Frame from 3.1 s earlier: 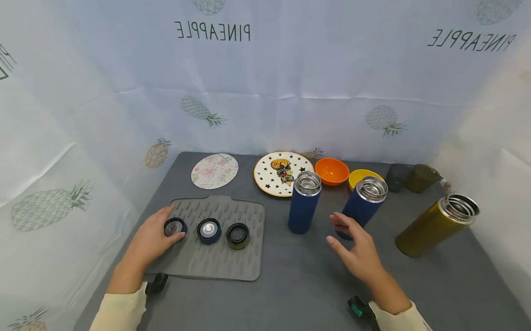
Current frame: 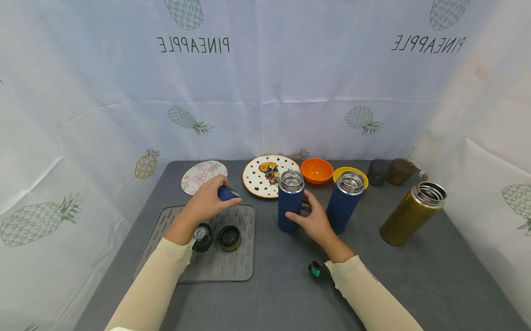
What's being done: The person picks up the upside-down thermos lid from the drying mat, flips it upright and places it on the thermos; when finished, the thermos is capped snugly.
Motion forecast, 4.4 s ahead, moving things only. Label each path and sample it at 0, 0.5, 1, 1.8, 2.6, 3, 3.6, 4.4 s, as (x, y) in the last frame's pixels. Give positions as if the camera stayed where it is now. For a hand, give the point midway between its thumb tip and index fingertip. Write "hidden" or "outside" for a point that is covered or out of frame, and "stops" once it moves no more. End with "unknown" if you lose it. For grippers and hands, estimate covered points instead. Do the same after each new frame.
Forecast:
navy thermos lid with dark top: (227, 193) (245, 184) (262, 169) (288, 171) (291, 174) stops
left hand: (233, 195) (251, 183) (268, 166) (296, 169) (300, 173) (302, 177) (293, 175) (292, 174)

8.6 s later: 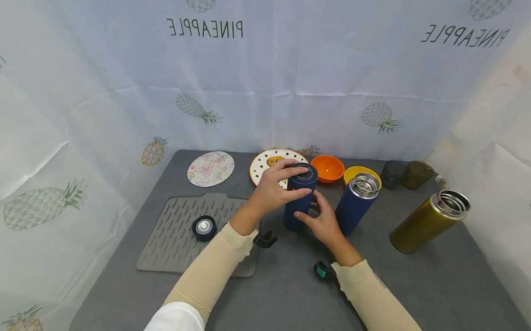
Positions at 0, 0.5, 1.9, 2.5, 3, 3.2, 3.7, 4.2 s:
left hand: (309, 182) (301, 176) (299, 174) (308, 175) (298, 177) (297, 178) (308, 174) (305, 173)

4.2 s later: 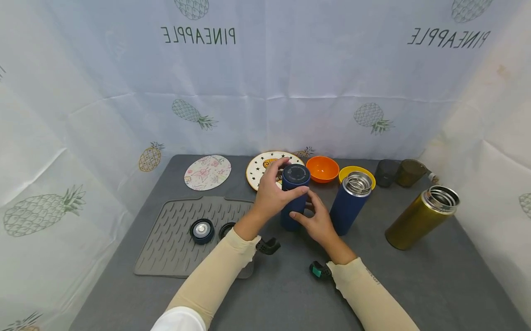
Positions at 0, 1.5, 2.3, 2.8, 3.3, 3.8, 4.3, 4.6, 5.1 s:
left hand: (299, 173) (296, 174) (299, 177) (296, 176) (300, 176) (300, 176) (280, 187) (246, 207) (206, 223)
right hand: (297, 200) (296, 200) (296, 201) (296, 200) (297, 201) (296, 200) (299, 203) (310, 211) (351, 214)

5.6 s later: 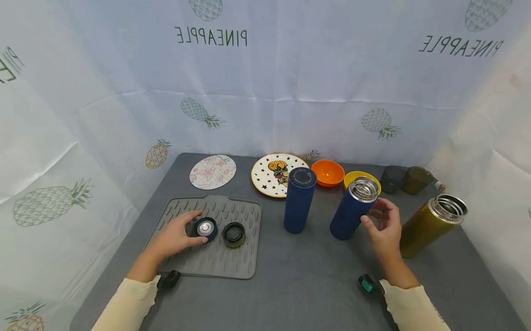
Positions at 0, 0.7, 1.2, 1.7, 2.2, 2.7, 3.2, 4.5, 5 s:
navy thermos lid with silver top: (206, 230) (207, 228) (212, 212) (233, 201) (231, 192) (236, 192) (243, 190) (340, 187) (367, 188)
left hand: (203, 228) (209, 228) (218, 211) (236, 203) (230, 188) (233, 189) (241, 187) (341, 186) (375, 187)
right hand: (373, 209) (358, 211) (359, 211) (359, 212) (359, 211) (360, 210) (360, 212) stops

